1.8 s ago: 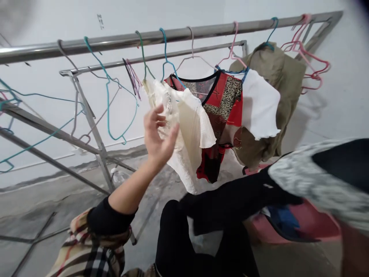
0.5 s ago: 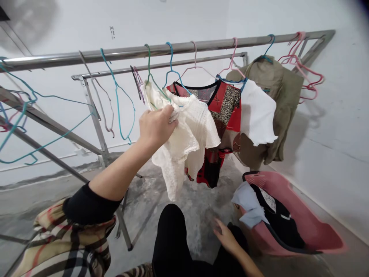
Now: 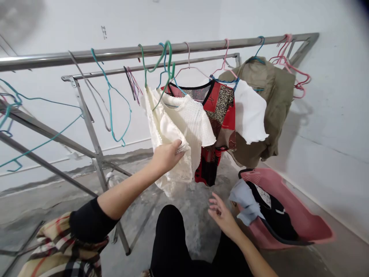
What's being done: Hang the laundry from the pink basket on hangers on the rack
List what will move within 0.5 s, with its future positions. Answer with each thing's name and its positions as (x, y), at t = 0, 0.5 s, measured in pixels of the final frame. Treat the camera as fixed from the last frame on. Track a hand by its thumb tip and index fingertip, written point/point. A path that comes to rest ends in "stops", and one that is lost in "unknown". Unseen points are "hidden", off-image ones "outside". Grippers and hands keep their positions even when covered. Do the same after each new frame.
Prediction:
left hand: (181, 149)/(176, 145) (155, 134)/(151, 132)

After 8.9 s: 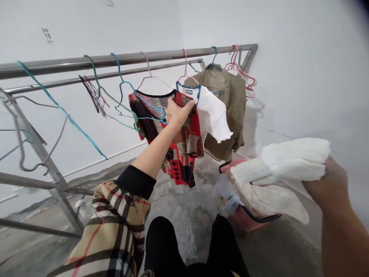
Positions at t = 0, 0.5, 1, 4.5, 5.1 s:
white ribbed short-sleeve top: (285, 162) (273, 199) (273, 199) hidden hidden
red patterned top: (176, 142) hidden hidden (266, 177) (269, 186)
white top with blue trim: (211, 112) (211, 112) (211, 112) (201, 113) (203, 116)
right hand: (294, 164)/(294, 148) (230, 196)/(227, 186) (217, 208)/(214, 199) (306, 157)/(300, 146) (258, 154)/(257, 147)

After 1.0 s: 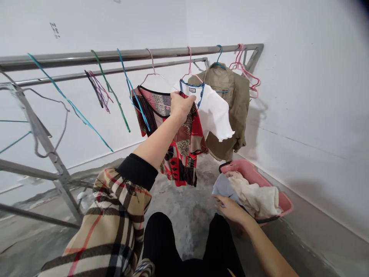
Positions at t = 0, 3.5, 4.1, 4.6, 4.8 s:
red patterned top: hidden (267, 176) (271, 184) (269, 181) (269, 181)
white top with blue trim: (211, 112) (203, 111) (205, 114) (203, 121) (203, 113)
right hand: (215, 206)/(212, 197) (307, 159)/(301, 147) (259, 155)/(258, 147) (222, 113)/(215, 115) (211, 105)/(209, 115)

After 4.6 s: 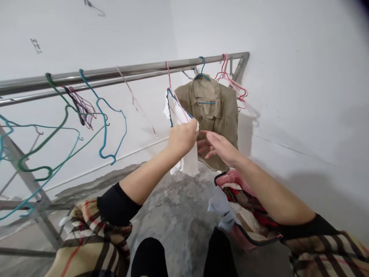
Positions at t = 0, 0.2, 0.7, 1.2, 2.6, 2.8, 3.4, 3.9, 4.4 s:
white top with blue trim: (184, 142) (184, 134) (200, 189) (264, 168) (247, 178) stops
khaki shirt: (213, 119) (213, 119) (213, 119) (213, 119) (209, 129) (210, 132) (206, 131) (207, 132) (213, 132)
dark teal hanger: (202, 74) (202, 74) (202, 74) (202, 74) (201, 74) (200, 76) (203, 83) stops
left hand: (195, 130)/(192, 128) (194, 139)/(195, 138) (201, 154)/(199, 144) (208, 166)/(206, 147) (214, 105)/(213, 102) (217, 113)/(215, 110) (218, 111)/(212, 100) (212, 106)/(210, 99) (207, 112)/(210, 101)
right hand: (205, 134)/(198, 134) (192, 125)/(191, 135) (197, 145)/(198, 147) (297, 107)/(304, 115) (215, 100)/(210, 94) (213, 96)/(210, 102) (214, 99)/(212, 101) (214, 102)/(211, 102) (212, 109)/(213, 108)

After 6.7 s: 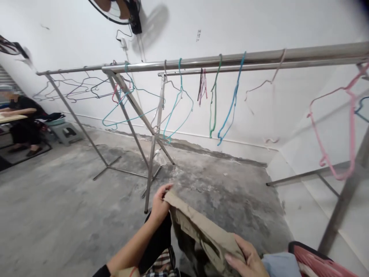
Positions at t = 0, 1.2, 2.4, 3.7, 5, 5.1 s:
khaki shirt: (202, 235) (131, 217) (152, 224) (170, 232) (178, 221) (180, 223)
turquoise hanger: (133, 106) (127, 98) (184, 262) (207, 265) (193, 199) (190, 194)
left hand: (172, 196)/(174, 186) (119, 209)/(127, 201) (150, 203)/(151, 197) (186, 234)/(197, 232) (170, 192)/(174, 185) (170, 191)/(172, 184)

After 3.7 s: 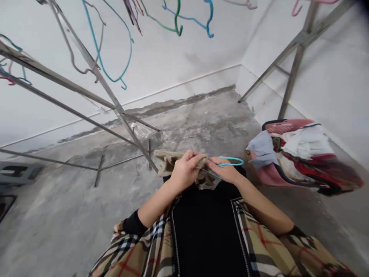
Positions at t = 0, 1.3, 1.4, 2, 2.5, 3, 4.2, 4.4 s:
khaki shirt: (182, 168) (184, 157) (186, 157) (187, 157) (185, 160) (185, 155) (202, 153) (203, 154)
turquoise hanger: (219, 166) (187, 135) (182, 133) (182, 135) (174, 145) (166, 143) (206, 122) (202, 128)
left hand: (194, 160)/(202, 154) (162, 140)/(162, 133) (162, 140)/(161, 134) (165, 142)/(164, 148) (163, 147)/(162, 147) (166, 146)/(163, 152) (155, 136)/(157, 135) (151, 131)/(153, 130)
right hand: (207, 162)/(206, 171) (222, 150)/(220, 145) (227, 149)/(226, 140) (240, 145)/(230, 146) (229, 154)/(226, 142) (234, 151)/(232, 138) (259, 132)/(264, 136) unknown

